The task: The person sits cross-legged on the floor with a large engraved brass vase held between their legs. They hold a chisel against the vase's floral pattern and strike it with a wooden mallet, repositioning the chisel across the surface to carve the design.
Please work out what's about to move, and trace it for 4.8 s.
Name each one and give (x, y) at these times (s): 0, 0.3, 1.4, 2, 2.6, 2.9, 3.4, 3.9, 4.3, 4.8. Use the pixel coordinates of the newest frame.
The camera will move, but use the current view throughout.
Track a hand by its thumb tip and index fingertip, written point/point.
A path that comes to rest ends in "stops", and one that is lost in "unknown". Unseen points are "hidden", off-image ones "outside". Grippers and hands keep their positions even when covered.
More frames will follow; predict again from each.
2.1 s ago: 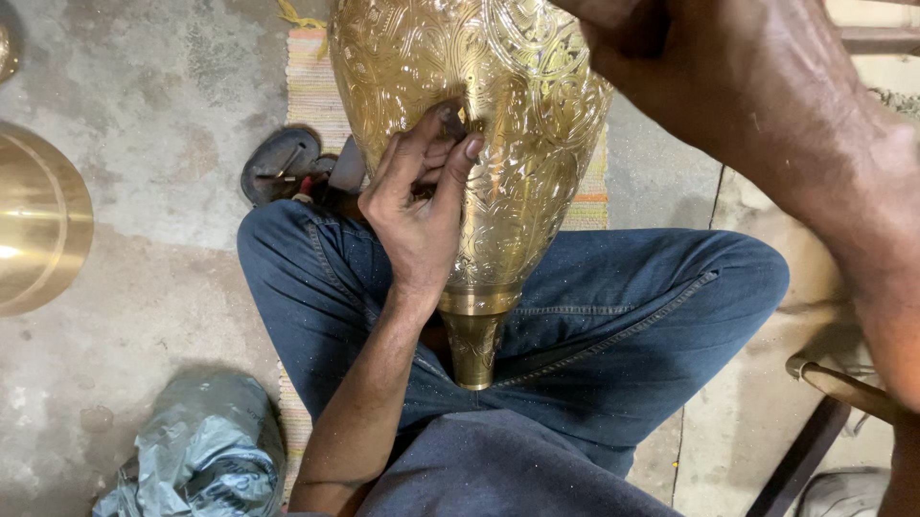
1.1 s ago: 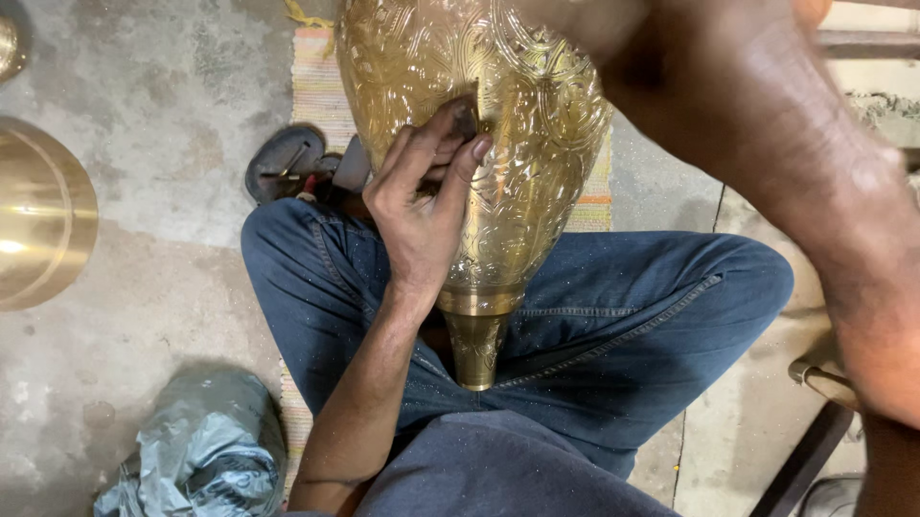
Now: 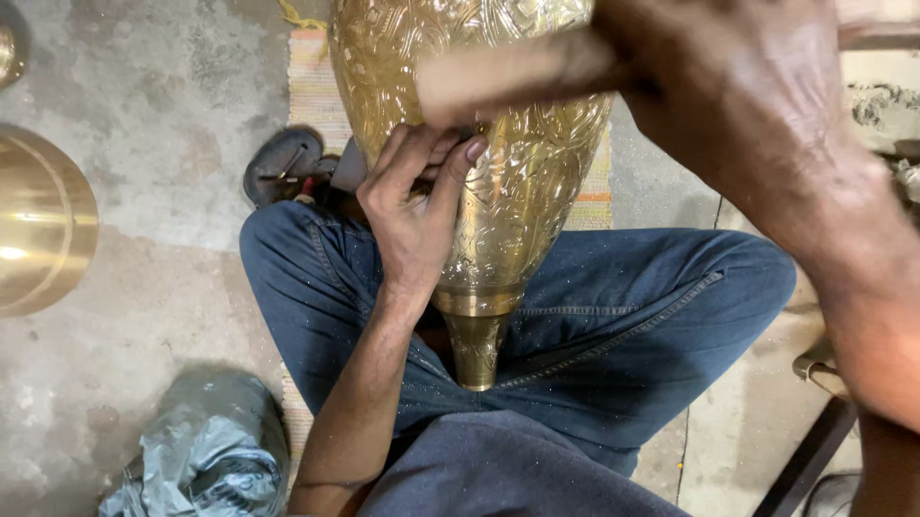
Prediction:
metal chisel: (467, 129) (468, 117) hidden (468, 124) (463, 126) (461, 130) (460, 119) (458, 108) (457, 99) (495, 103)
wooden mallet: (561, 69) (585, 19) (575, 88) (637, 36) (759, 27) (584, 69) (572, 89) (547, 80) (592, 10) (582, 23)
left hand: (475, 145)/(461, 121) (474, 149)/(455, 114) (475, 155)/(463, 125) (476, 158)/(465, 121) (472, 157)/(449, 115) (470, 153)/(447, 114) (470, 151)/(450, 119) (467, 159)/(444, 122) (466, 127)/(447, 89) (494, 136)/(487, 93)
right hand: (624, 51)/(635, 32) (616, 46)/(634, 24) (607, 75)/(636, 47) (616, 77)/(634, 49) (674, 37)/(703, 38) (638, 46)/(657, 36) (621, 66)/(642, 42) (576, 61)/(598, 48) (604, 57)/outside (617, 41)/outside

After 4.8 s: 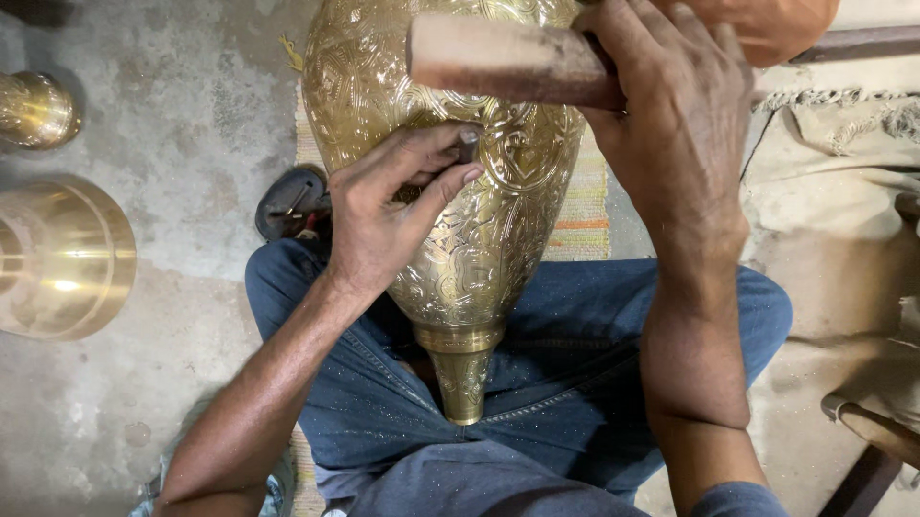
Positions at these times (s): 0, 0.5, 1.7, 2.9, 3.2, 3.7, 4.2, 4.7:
wooden mallet: (543, 66) (553, 72) (535, 95) (611, 54) (520, 109) (521, 109) (529, 108) (548, 110)
right hand: (582, 81)/(598, 32) (579, 84)/(596, 29) (573, 98)/(588, 65) (570, 97)/(586, 92) (574, 113)/(576, 97) (576, 119)/(569, 98) (578, 100)/(582, 74) (587, 105)/(596, 91)

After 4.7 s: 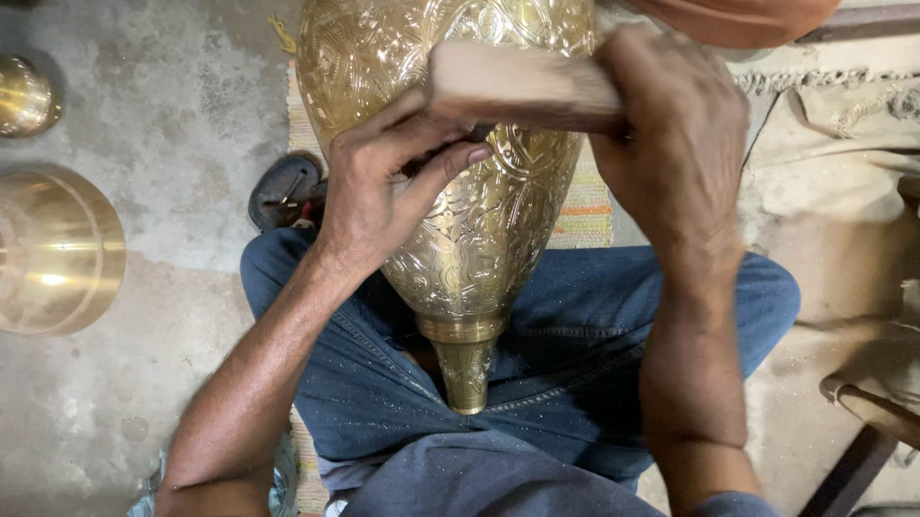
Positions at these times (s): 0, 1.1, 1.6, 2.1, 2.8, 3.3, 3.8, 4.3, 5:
metal chisel: (480, 132) (483, 126) (488, 115) (487, 118) (474, 114) (478, 108) (472, 111) (428, 112) (448, 82)
wooden mallet: (553, 92) (563, 100) (729, 61) (708, 56) (740, 55) (671, 59) (644, 42) (573, 67) (585, 52)
left hand: (480, 156)/(475, 125) (486, 151)/(483, 117) (476, 154)/(483, 105) (475, 153)/(483, 104) (470, 144)/(462, 94) (471, 143)/(463, 100) (469, 142)/(463, 94) (446, 121)/(432, 86) (455, 114)/(449, 69)
right hand: (594, 86)/(605, 71) (611, 111)/(631, 107) (654, 51)/(673, 49) (637, 88)/(659, 44) (672, 48)/(707, 27) (618, 88)/(672, 54) (616, 85)/(654, 81) (604, 100)/(624, 71) (606, 89)/(633, 54)

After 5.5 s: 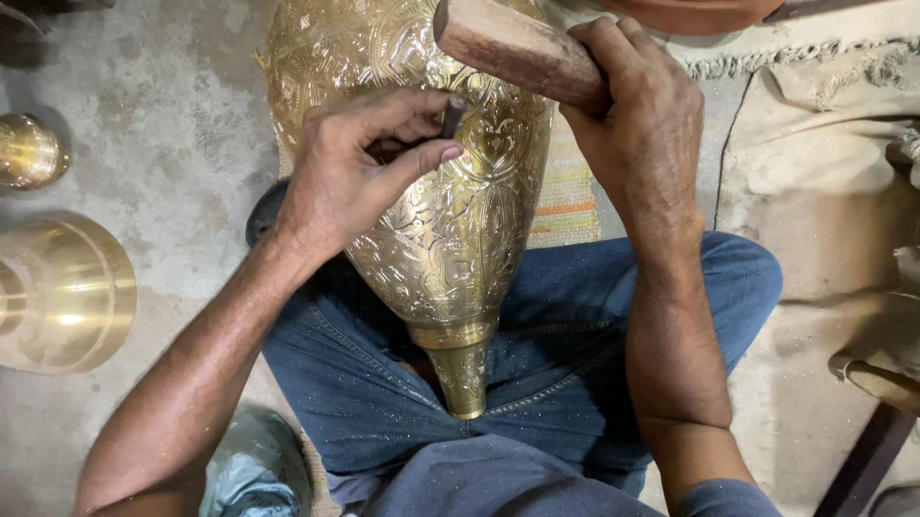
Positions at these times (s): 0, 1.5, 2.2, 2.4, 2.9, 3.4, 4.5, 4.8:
metal chisel: (451, 119) (463, 126) (466, 119) (460, 130) (459, 137) (466, 118) (463, 127) (472, 119)
wooden mallet: (543, 57) (552, 98) (658, 63) (545, 111) (543, 116) (595, 63) (544, 106) (586, 55)
left hand: (449, 155)/(447, 112) (459, 160)/(460, 121) (455, 157)/(458, 107) (459, 159)/(448, 133) (456, 159)/(457, 122) (457, 149)/(461, 106) (458, 154)/(457, 120) (462, 153)/(470, 104)
right hand: (567, 91)/(582, 45) (572, 115)/(592, 123) (590, 80)/(616, 85) (579, 134)/(600, 120) (572, 127)/(593, 116) (615, 101)/(645, 61) (574, 112)/(589, 109) (595, 102)/(612, 78)

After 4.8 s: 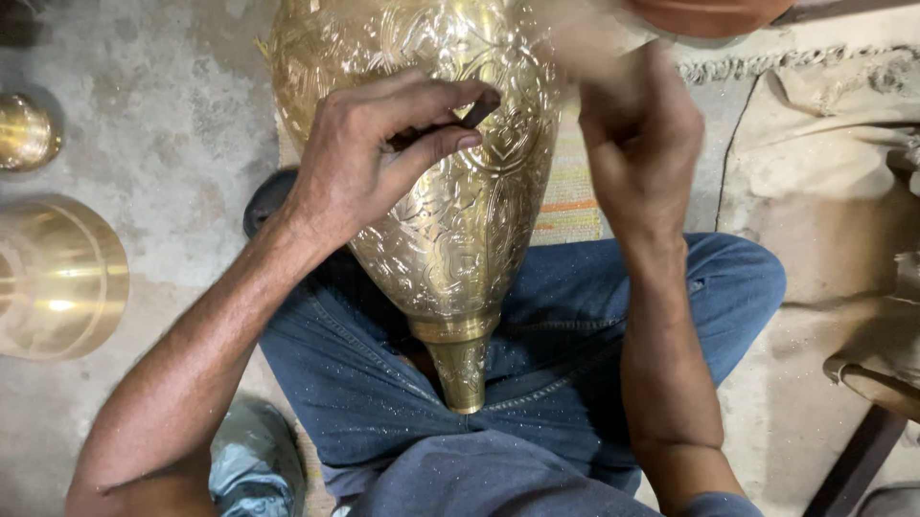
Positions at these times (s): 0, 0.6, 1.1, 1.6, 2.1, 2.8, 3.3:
metal chisel: (480, 111) (482, 112) (483, 113) (483, 115) hidden hidden (360, 52)
wooden mallet: (597, 50) (539, 103) (589, 54) (630, 72) (534, 104) (553, 104) (553, 80)
left hand: (469, 145)/(479, 96) (473, 148)/(475, 115) (468, 151)/(484, 100) (469, 153)/(482, 100) (469, 150)/(475, 109) (469, 151)/(488, 112) (390, 81)/(364, 39)
right hand: (603, 98)/(622, 74) (584, 97)/(590, 98) (588, 99)/(624, 50) (581, 109)/(599, 85) (562, 96)/(572, 95) (589, 88)/(603, 82) (581, 100)/(604, 79)

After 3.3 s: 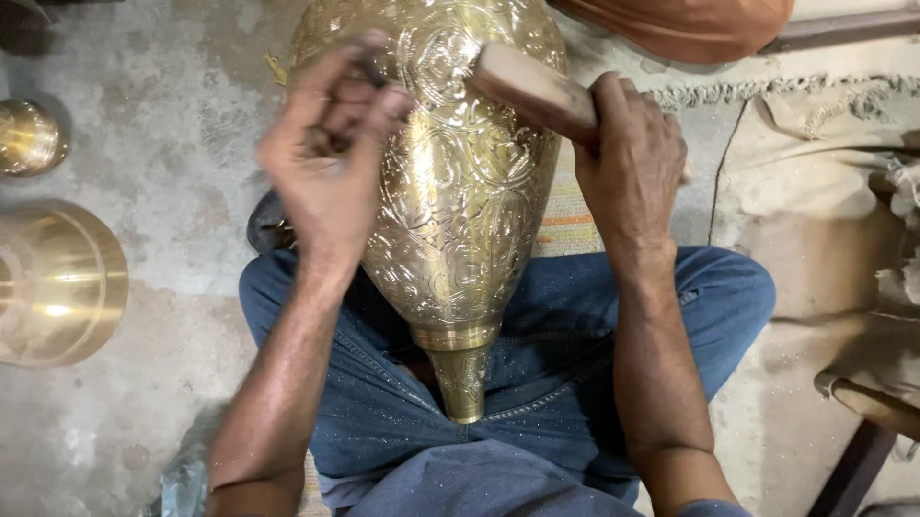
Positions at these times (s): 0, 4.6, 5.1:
metal chisel: (374, 69) (445, 101) (447, 103)
wooden mallet: (553, 101) hidden (554, 41)
left hand: (401, 96)/(378, 56) (454, 124)/(430, 85) (456, 126)/(437, 86)

